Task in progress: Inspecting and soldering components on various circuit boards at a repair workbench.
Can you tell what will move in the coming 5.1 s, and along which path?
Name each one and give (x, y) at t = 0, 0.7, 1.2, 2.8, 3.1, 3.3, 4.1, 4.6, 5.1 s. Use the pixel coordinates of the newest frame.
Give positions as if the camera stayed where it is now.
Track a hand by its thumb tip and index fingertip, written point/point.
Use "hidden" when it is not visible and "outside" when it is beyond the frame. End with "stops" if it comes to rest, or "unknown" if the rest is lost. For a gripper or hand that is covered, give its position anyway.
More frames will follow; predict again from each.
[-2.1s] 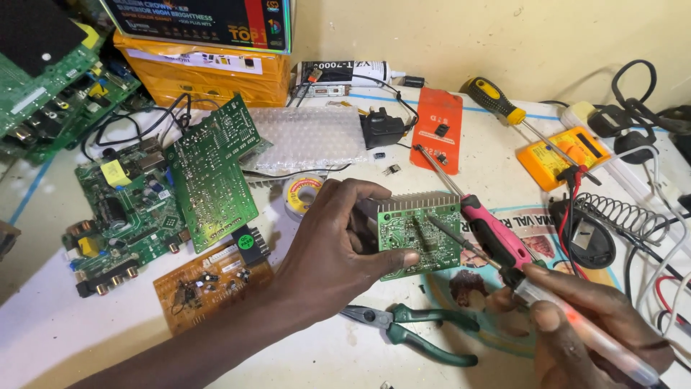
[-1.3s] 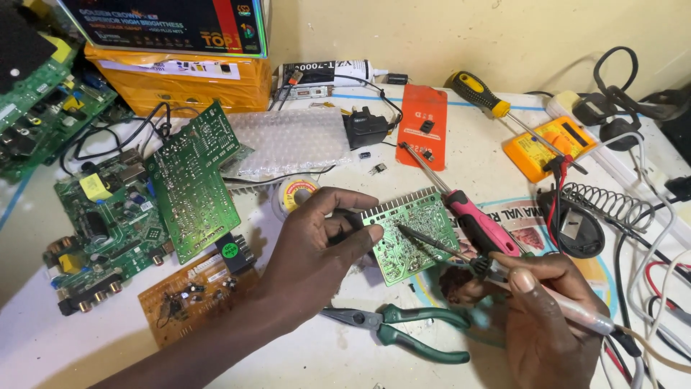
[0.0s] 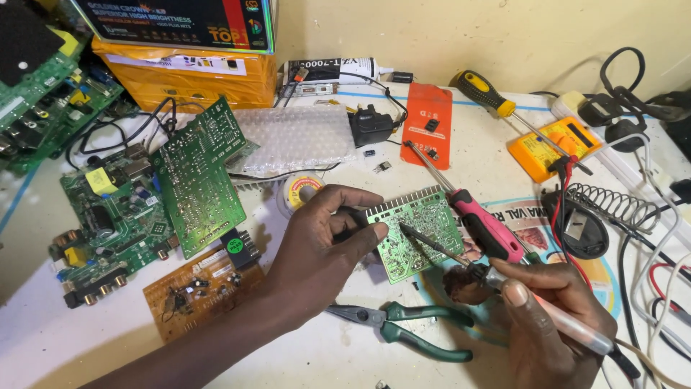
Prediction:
circuit board with finned heatsink: (416, 233) (416, 232) (417, 232) (447, 234) (447, 239) (445, 248) (515, 308) (526, 309) (529, 310)
soldering iron: (513, 289) (514, 286) (512, 289) outside outside outside (690, 238) stops
left hand: (383, 227)/(381, 205) (382, 228)/(383, 205) (386, 229)/(386, 207) (443, 287)/(414, 190) (442, 292)/(412, 194) (438, 300)/(409, 199) outside/(527, 277) unknown
right hand: (515, 289)/(510, 261) (514, 284)/(510, 261) (505, 286)/(500, 263) outside (637, 239)/outside (665, 223)/(685, 219) (539, 283)/(521, 186) (541, 303)/(519, 207) (546, 320)/(549, 215)

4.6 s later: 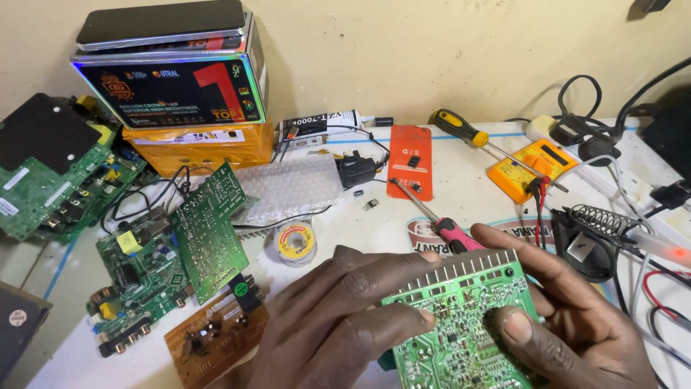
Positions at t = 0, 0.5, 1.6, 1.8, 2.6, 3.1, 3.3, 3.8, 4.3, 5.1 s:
circuit board with finned heatsink: (464, 322) (473, 324) (479, 320) (482, 321) (435, 266) (410, 254) (424, 262) (433, 235) (446, 240) (470, 256)
left hand: (423, 378)/(427, 323) (413, 354)/(426, 323) (430, 338)/(440, 337) (424, 351)/(439, 330) (424, 315)/(420, 251) (401, 297)/(398, 242) (426, 310)/(404, 247) (417, 248)/(382, 192) (425, 297)/(400, 227) (446, 333)/(423, 235)
right hand: (501, 318)/(481, 232) (508, 333)/(506, 237) (516, 334)/(520, 243) (513, 338)/(518, 244) (451, 302)/(456, 217) (432, 300)/(443, 229) (465, 292)/(481, 218) (448, 261)/(427, 227) (484, 269)/(474, 204) (506, 342)/(510, 204)

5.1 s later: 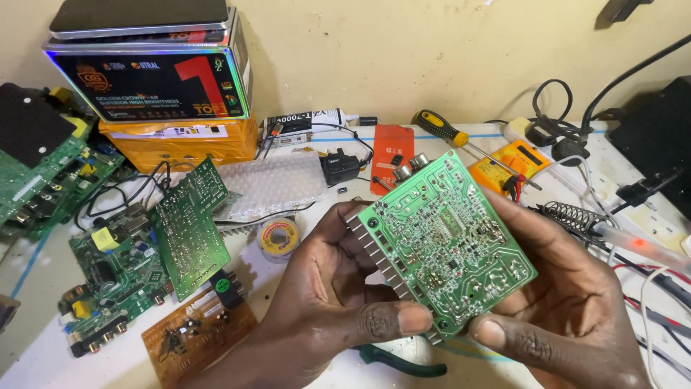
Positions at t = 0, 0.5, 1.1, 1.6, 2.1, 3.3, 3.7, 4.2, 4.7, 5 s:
circuit board with finned heatsink: (446, 246) (448, 248) (414, 252) (400, 237) stops
soldering iron: (621, 238) (621, 238) (621, 238) (615, 232) (676, 267) (503, 326) stops
solder spool with yellow label: (279, 237) (279, 237) (279, 237) (285, 235) (294, 233) (365, 266) stops
left hand: (419, 316)/(400, 225) (422, 318)/(407, 224) (399, 289)/(367, 214) (330, 242)/(311, 208) (311, 248)/(308, 217) (384, 255)/(387, 256) stops
right hand: (478, 327)/(483, 197) (475, 333)/(487, 202) (529, 280)/(522, 256) (635, 248)/(637, 228) (654, 283)/(666, 295) (504, 309)/(504, 313) stops

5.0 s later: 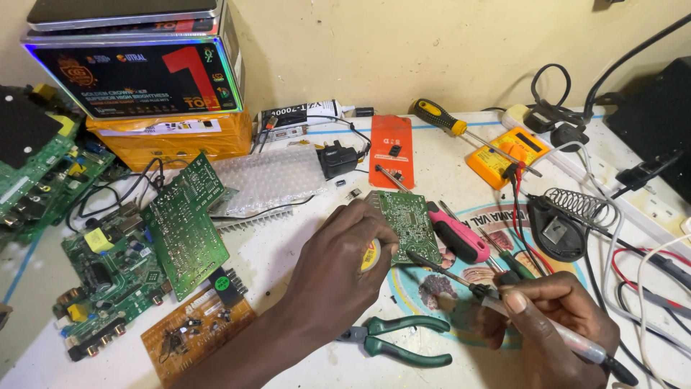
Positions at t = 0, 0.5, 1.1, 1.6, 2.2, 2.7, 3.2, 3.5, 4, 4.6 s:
soldering iron: (509, 310) (506, 311) (504, 315) (512, 312) (507, 314) (509, 315) (508, 314) (522, 312) outside (660, 263)
solder spool with yellow label: (368, 254) (368, 256) (368, 250) (376, 259) (382, 264) (383, 263) (372, 255) (330, 227) hidden hidden
left hand: (390, 245)/(394, 250) (391, 246)/(394, 250) (392, 243)/(394, 245) (392, 245)/(395, 248) (395, 244)/(395, 249) (396, 244)/(397, 248) (388, 242)/(389, 246) (347, 218)/(347, 210) (403, 278)/(392, 186) (413, 279)/(398, 187)
right hand: (508, 297)/(509, 298) (504, 302)/(507, 298) (500, 307)/(504, 306) (511, 304)/(511, 303) (505, 301)/(507, 305) (505, 301)/(507, 307) (503, 301)/(505, 306) (519, 299)/(521, 301) outside (625, 246)/(660, 246)

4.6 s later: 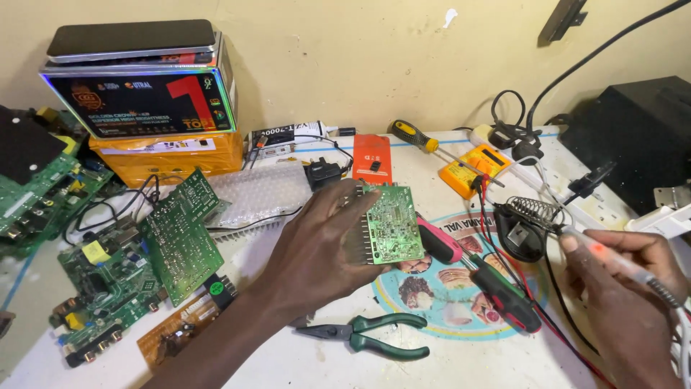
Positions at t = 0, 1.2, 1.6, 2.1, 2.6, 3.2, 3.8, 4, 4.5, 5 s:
circuit board with finned heatsink: (390, 224) (421, 242) (423, 245) (426, 247) (424, 248) (425, 249) (423, 249) (423, 249) (430, 237) (413, 224)
soldering iron: (588, 246) (563, 223) stops
left hand: (393, 272)/(377, 191) (426, 313)/(380, 209) (427, 314)/(381, 212) (417, 311)/(380, 214) (424, 314)/(380, 215) (420, 313)/(380, 216) (423, 314)/(381, 221) (422, 313)/(382, 221) (413, 295)/(390, 210) (369, 220)/(378, 204)
right hand: (568, 237)/(595, 236) (469, 269)/(465, 254) (467, 279)/(470, 237) (466, 283)/(472, 233) (465, 280)/(475, 227) (464, 285)/(472, 239) (464, 283)/(465, 238) (462, 284)/(466, 240) (458, 270)/(468, 232) (450, 258)/(432, 239)

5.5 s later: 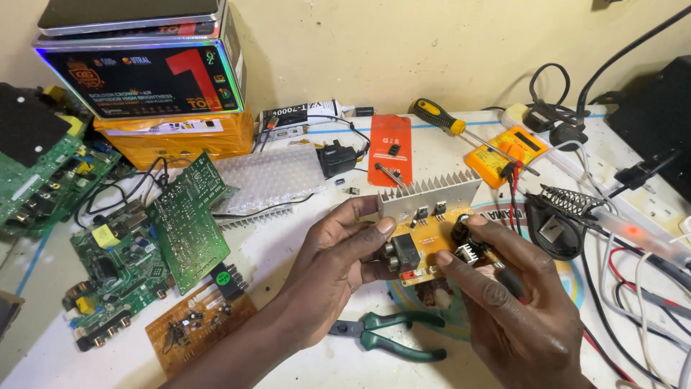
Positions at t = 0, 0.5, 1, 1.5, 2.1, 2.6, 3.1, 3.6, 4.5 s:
circuit board with finned heatsink: (437, 231) (417, 242) (412, 247) (422, 242) (416, 237) (425, 243) (424, 245) (432, 247) (443, 224)
left hand: (389, 222)/(395, 206) (398, 231)/(395, 221) (399, 235)/(389, 237) (389, 237)/(402, 223) (384, 239)/(388, 200) (395, 240)/(410, 201) (393, 252)/(409, 202) (408, 246)/(415, 203) (420, 260)/(427, 226)
right hand: (465, 273)/(445, 257) (457, 282)/(432, 269) (445, 286)/(455, 258) (451, 283)/(465, 256) (471, 272)/(478, 248) (477, 271)/(480, 252) (470, 269)/(463, 239) (483, 257)/(467, 271) (479, 265)/(482, 229)

